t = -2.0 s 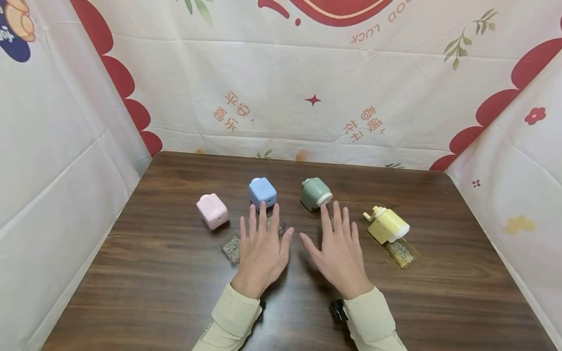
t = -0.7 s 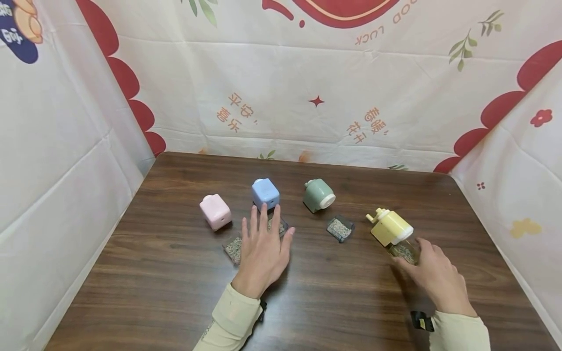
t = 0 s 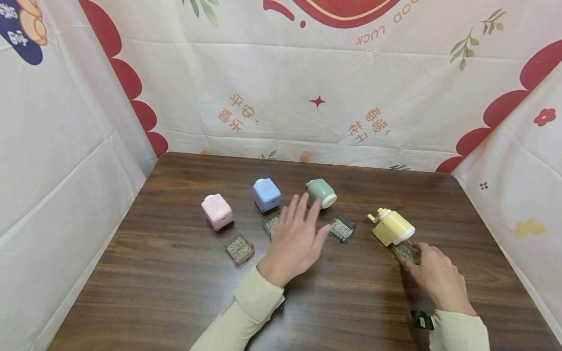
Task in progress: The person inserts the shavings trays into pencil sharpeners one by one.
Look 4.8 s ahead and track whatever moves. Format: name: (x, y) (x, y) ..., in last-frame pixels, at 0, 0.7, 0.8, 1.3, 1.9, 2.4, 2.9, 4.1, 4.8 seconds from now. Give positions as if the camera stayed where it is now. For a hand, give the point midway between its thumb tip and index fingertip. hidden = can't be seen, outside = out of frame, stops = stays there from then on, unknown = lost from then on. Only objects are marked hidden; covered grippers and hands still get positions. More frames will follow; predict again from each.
left hand: (333, 212) (409, 221) (411, 219) (404, 222) stops
right hand: (419, 252) (419, 253) (419, 253) (420, 253) (419, 249) (414, 245) (412, 242) (419, 257) (412, 255)

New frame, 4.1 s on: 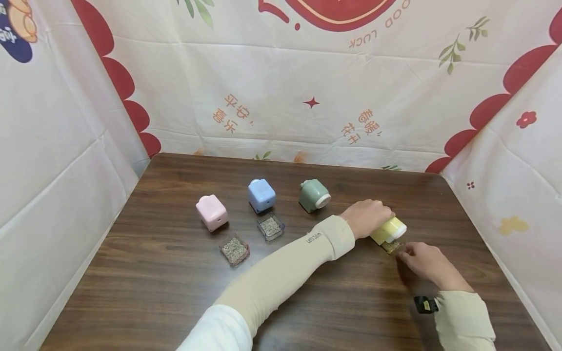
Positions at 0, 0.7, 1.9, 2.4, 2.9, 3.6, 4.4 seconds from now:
left hand: (394, 223) (394, 222) (394, 222) (396, 215) (380, 199) (350, 183) (329, 176)
right hand: (410, 255) (404, 253) (399, 250) (408, 250) (403, 228) (354, 213) (349, 229)

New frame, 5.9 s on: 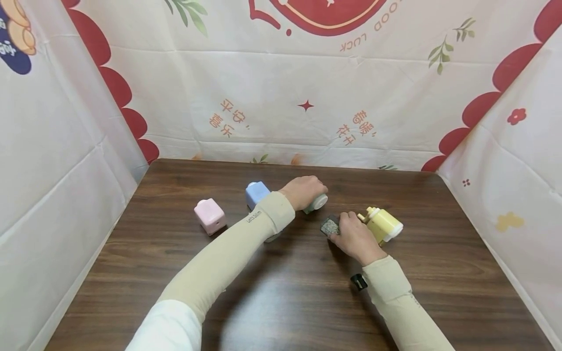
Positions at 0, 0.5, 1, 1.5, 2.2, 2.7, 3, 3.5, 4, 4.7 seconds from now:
green translucent shavings tray: (330, 228) (326, 225) (320, 217) (318, 214) (315, 213) stops
right hand: (345, 229) (341, 223) (333, 216) (330, 212) (324, 204) (327, 202) (338, 202) (334, 220) (328, 218) (328, 218)

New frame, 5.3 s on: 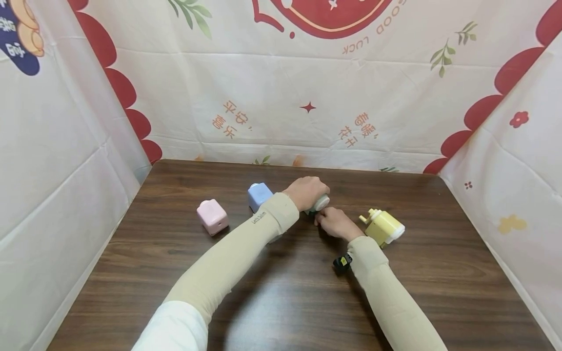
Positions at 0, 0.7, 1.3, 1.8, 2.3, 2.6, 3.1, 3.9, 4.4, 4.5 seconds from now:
left hand: (332, 198) (332, 197) (334, 194) (321, 172) (303, 173) (292, 172) (275, 180) (273, 196) stops
right hand: (326, 220) (338, 231) (342, 228) (322, 215) (284, 226) (280, 235) (283, 235) stops

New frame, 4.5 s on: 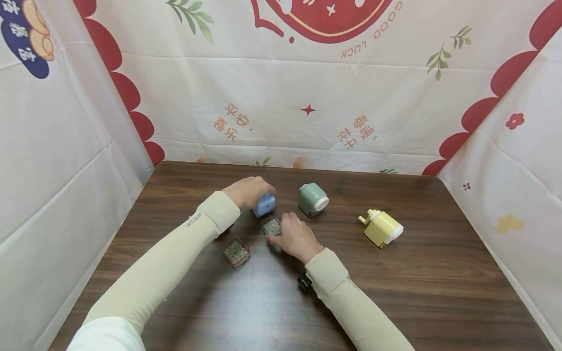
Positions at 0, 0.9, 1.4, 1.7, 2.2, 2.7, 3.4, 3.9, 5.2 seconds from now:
blue translucent shavings tray: (271, 227) (270, 220) (267, 217) (267, 216) (268, 215) (268, 216) (267, 217) (264, 215) hidden
right hand: (284, 232) (280, 223) (276, 214) (275, 212) (277, 212) (285, 229) (278, 226) (276, 224) (285, 223)

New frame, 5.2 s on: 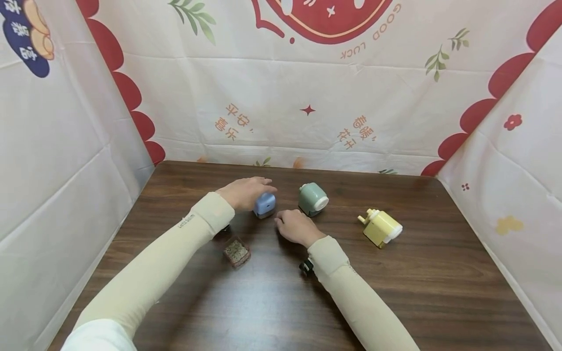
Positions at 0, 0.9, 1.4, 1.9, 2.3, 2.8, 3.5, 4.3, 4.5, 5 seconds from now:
pink translucent shavings tray: (236, 253) (236, 253) (236, 253) (235, 250) (240, 247) (240, 247) (235, 237) (229, 233) (228, 231) (225, 229)
left hand: (273, 197) (262, 182) (248, 184) (233, 195) (226, 211) (229, 216) (230, 214) (230, 217) stops
right hand: (285, 223) (265, 222) (245, 250) (247, 252) (252, 249) (253, 248) (249, 240) (243, 234) (240, 231) (235, 227)

